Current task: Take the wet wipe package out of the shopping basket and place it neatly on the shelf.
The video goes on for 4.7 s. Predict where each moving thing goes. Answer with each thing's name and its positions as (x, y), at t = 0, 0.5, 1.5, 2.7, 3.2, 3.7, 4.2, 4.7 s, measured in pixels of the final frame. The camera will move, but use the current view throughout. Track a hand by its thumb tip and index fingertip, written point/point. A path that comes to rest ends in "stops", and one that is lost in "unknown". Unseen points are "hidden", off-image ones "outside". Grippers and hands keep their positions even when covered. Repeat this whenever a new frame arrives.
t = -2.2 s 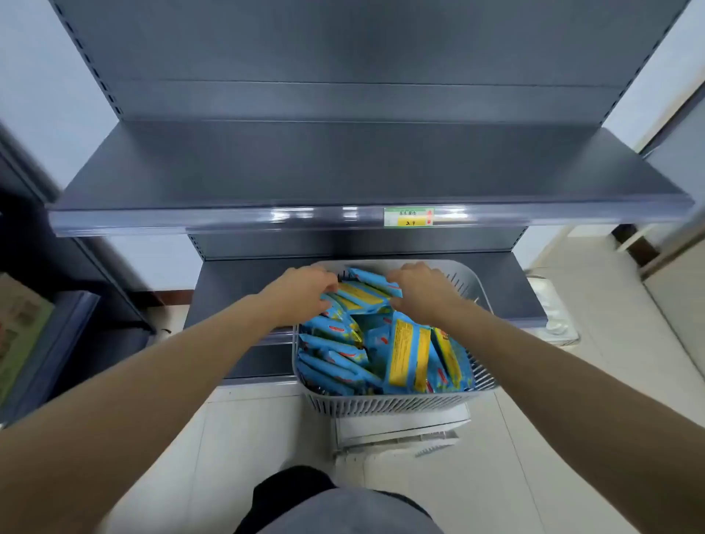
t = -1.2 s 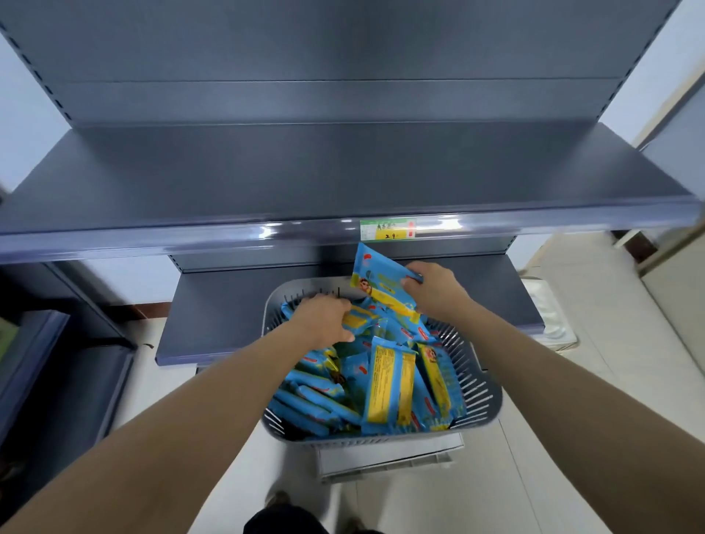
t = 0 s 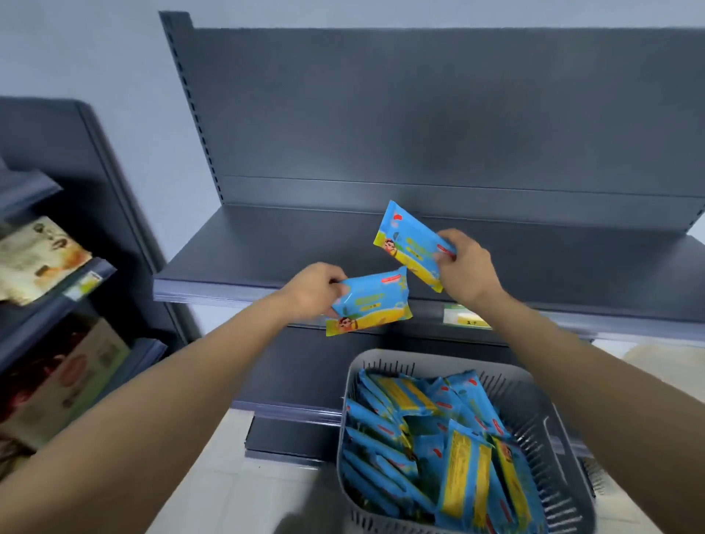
blue and yellow wet wipe pack: (412, 246) (278, 185) (259, 184) stops
blue and yellow wet wipe pack: (370, 302) (241, 221) (248, 201) (248, 210) stops
blue and yellow wet wipe pack: (465, 479) (465, 479) (465, 479) (465, 479) (465, 479) (461, 479) (479, 464) (511, 406)
blue and yellow wet wipe pack: (403, 394) (403, 394) (403, 394) (403, 394) (403, 394) (408, 394) (411, 396) (418, 372)
left hand: (342, 287)/(345, 295) (218, 216)/(223, 209) (233, 196)/(236, 186) (288, 175)/(285, 143) (411, 318)/(411, 280) (397, 417)/(404, 395) (403, 418)/(400, 392) (406, 368)/(400, 371)
right hand: (441, 250)/(433, 240) (299, 178)/(296, 173) (285, 177)/(286, 175) (323, 169)/(328, 150) (459, 304)/(465, 270) (467, 454)/(451, 410) (499, 424)/(482, 427) (524, 383)/(517, 378)

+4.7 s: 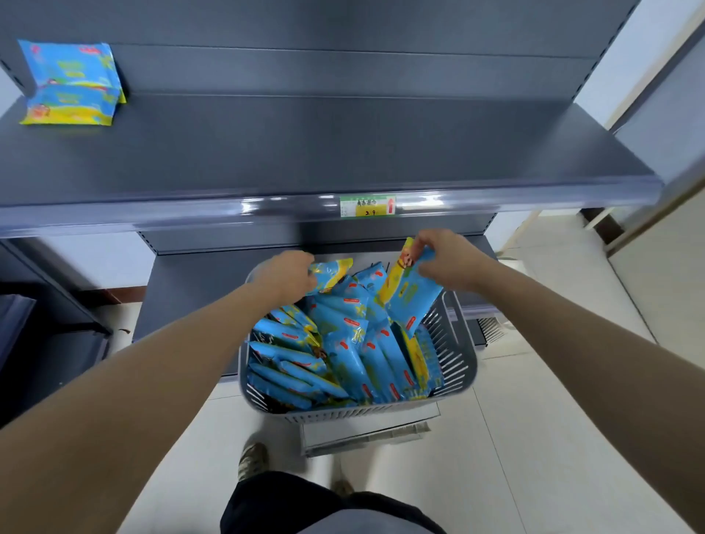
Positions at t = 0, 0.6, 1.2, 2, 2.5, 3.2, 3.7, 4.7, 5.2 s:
blue and yellow wet wipe pack: (410, 288) (269, 113) (81, 87) (60, 103) (48, 92) (64, 95) stops
blue and yellow wet wipe pack: (328, 274) (237, 198) (8, 142) (24, 150) (54, 142) (77, 119) (53, 116) stops
left hand: (308, 272)/(302, 276) (193, 167)/(191, 160) outside outside (16, 134)/(26, 108) (47, 112)/(42, 78) (36, 88)/(17, 41) (301, 289)/(306, 257) (270, 333)/(276, 312)
right hand: (422, 265)/(414, 261) (296, 126)/(288, 70) (87, 48)/(101, 22) (50, 96)/(33, 79) (57, 101)/(49, 81) (75, 52)/(66, 41) (63, 42)/(56, 15) (344, 260)/(337, 232) (352, 327)/(359, 326)

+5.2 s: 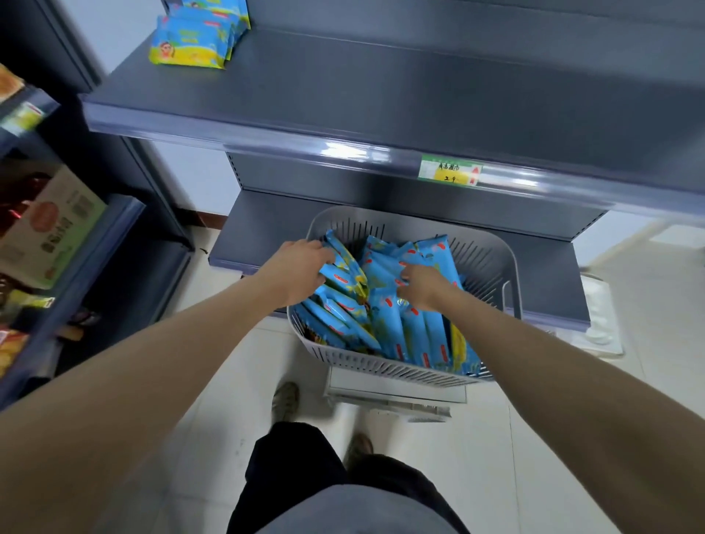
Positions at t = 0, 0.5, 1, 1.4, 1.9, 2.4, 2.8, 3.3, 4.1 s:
blue and yellow wet wipe pack: (388, 272) (399, 261) (422, 188) (320, 35) (177, 32) (174, 24) (182, 20) (185, 32) (185, 32)
blue and yellow wet wipe pack: (339, 277) (346, 263) (361, 233) (274, 115) (117, 57) (125, 44) (170, 51) (177, 53) (177, 53)
left hand: (324, 271)/(333, 254) (318, 259)/(336, 257) (347, 226)/(345, 220) (266, 111)/(255, 106) (94, 57)/(100, 37) (111, 40)/(118, 22) (149, 39)/(158, 22) (165, 22)/outside (329, 87)/(336, 44)
right hand: (400, 290)/(408, 291) (411, 248)/(421, 243) (434, 167)/(439, 161) (346, 13)/(347, 7) (196, 29)/(195, 11) (199, 24)/(197, 10) outside outside (384, 76)/(394, 31)

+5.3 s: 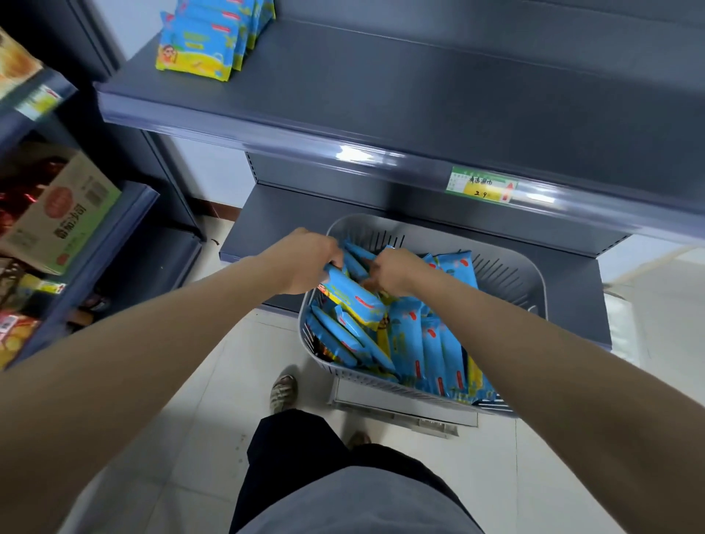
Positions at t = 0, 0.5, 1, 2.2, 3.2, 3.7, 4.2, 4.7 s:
blue and yellow wet wipe pack: (361, 260) (380, 199) (267, 51) (204, 32) (194, 34) stops
blue and yellow wet wipe pack: (351, 296) (352, 269) (246, 143) (181, 56) (186, 64) stops
blue and yellow wet wipe pack: hidden hidden (369, 274) (369, 274) (369, 274) (369, 274) (367, 268) (395, 248)
blue and yellow wet wipe pack: hidden hidden hidden hidden hidden (359, 329) (363, 334) (375, 333)
left hand: (326, 268)/(339, 265) (317, 249)/(330, 242) (210, 128)/(219, 119) (156, 49)/(165, 25) outside (393, 202)/(410, 172) (345, 293)/(357, 279) (355, 318)/(363, 302)
right hand: (360, 278)/(378, 282) (398, 180)/(411, 190) (288, 29)/(263, 15) (226, 8)/outside outside (431, 191)/(436, 164) (373, 274)/(384, 250) (415, 243)/(410, 235)

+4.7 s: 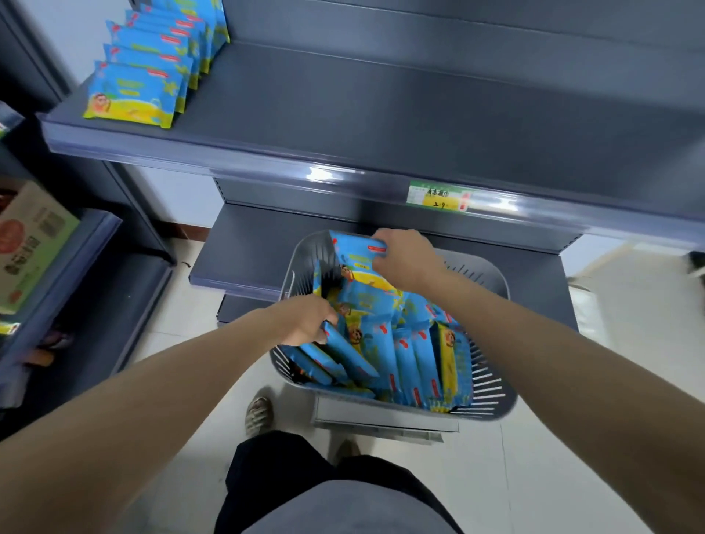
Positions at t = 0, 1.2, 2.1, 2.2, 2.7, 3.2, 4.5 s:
blue and yellow wet wipe pack: (362, 262) (274, 30) (279, 5) (277, 3) (269, 18) stops
blue and yellow wet wipe pack: (348, 349) (236, 40) (262, 26) (263, 29) (253, 43) stops
left hand: (327, 336)/(335, 318) (220, 38)/(224, 33) (241, 10)/outside (244, 21)/outside outside outside (302, 339)/(320, 336)
right hand: (381, 256)/(376, 249) (284, 10)/outside outside outside outside outside (385, 326)/(392, 311)

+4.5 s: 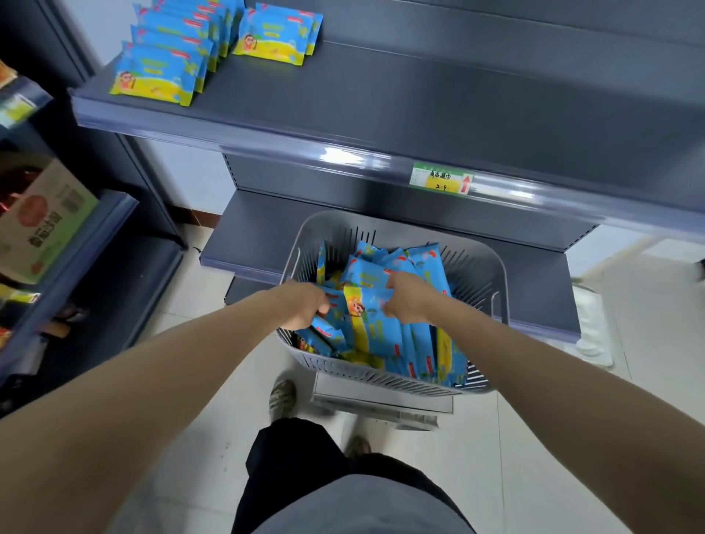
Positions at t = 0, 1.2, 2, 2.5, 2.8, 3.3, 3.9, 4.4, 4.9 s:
blue and yellow wet wipe pack: (372, 320) (307, 30) (279, 28) stops
blue and yellow wet wipe pack: (327, 329) (237, 48) (258, 53) (273, 46) (264, 56) stops
blue and yellow wet wipe pack: hidden hidden hidden hidden hidden hidden (404, 344) (397, 344) (391, 324)
left hand: (304, 311)/(322, 310) (218, 52)/(229, 33) (241, 39)/(252, 22) (253, 33)/(257, 3) outside outside (364, 249)/(368, 224) (292, 311)/(309, 312) (313, 298)/(325, 295)
right hand: (383, 301)/(392, 289) (299, 29)/outside (276, 17)/(277, 2) outside outside outside (408, 225)/(406, 202) (402, 331)/(408, 317) (402, 329)/(408, 316)

